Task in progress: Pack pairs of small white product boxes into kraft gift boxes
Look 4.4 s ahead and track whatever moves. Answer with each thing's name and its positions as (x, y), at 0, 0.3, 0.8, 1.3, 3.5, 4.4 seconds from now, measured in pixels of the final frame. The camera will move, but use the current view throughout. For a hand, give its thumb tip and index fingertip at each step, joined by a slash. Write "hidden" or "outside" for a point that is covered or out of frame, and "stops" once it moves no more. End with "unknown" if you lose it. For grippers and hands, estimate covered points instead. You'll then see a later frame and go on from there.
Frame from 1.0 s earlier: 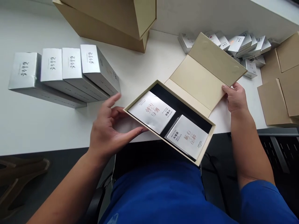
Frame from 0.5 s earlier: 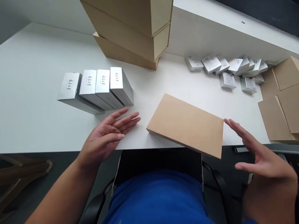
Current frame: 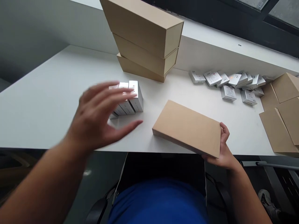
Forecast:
kraft gift box: (188, 128) (185, 115) (170, 66) outside (188, 30) (188, 30)
small white product box: (136, 96) (134, 96) (136, 98) (142, 98) (165, 85) (165, 85)
small white product box: (125, 100) (125, 98) (128, 99) (133, 98) (151, 90) (151, 90)
small white product box: (118, 108) (117, 107) (119, 111) (123, 111) (135, 104) (135, 104)
small white product box: (112, 114) (105, 110) (106, 112) (107, 112) (96, 102) (96, 102)
left hand: (141, 118)/(140, 96) (135, 94)/(131, 83) (138, 108)/(139, 87) (146, 109)/(146, 89) unknown
right hand: (200, 153)/(219, 122) (196, 139)/(214, 117) unknown

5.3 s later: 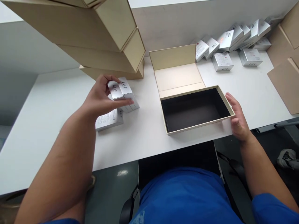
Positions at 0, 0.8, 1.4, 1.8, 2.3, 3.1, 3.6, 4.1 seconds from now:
small white product box: (128, 93) (193, 109) (266, 69) (191, 107) (191, 108) (183, 109) stops
small white product box: (119, 96) (191, 135) (183, 116) (173, 117) (184, 123) hidden hidden hidden
small white product box: (71, 129) (71, 129) (71, 129) (71, 129) (71, 129) (71, 129) (62, 126) (55, 124)
left hand: (134, 104)/(118, 83) (191, 137)/(174, 88) (176, 130)/(166, 91) (200, 154)/(167, 97) (133, 130)/(107, 108) (104, 134)/(86, 108) unknown
right hand: (231, 121)/(224, 96) (207, 172)/(209, 104) (245, 95)/(226, 78) (184, 145)/(183, 102) (193, 125)/(187, 108) unknown

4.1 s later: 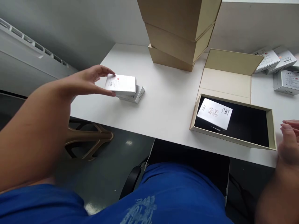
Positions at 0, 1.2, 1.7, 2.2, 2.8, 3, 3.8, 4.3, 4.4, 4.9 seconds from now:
small white product box: (133, 95) hidden (272, 121) (246, 122) (239, 123) (240, 123) (239, 122) (234, 119) (233, 119) hidden
small white product box: (121, 84) hidden outside (258, 120) (251, 119) (251, 119) (247, 122) (247, 120) (245, 119) (241, 122)

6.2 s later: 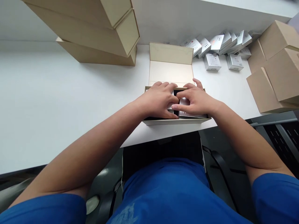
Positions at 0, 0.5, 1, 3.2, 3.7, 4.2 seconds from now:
kraft gift box: (176, 106) (176, 106) (177, 109) (93, 45) stops
kraft gift box: hidden hidden hidden outside (286, 60) (245, 75)
left hand: (176, 118)/(173, 109) (181, 120)/(172, 111) (183, 118)/(174, 108) unknown
right hand: (171, 109)/(179, 109) (194, 72)/(184, 77) (181, 60)/(187, 57) (179, 72)/(178, 59) unknown

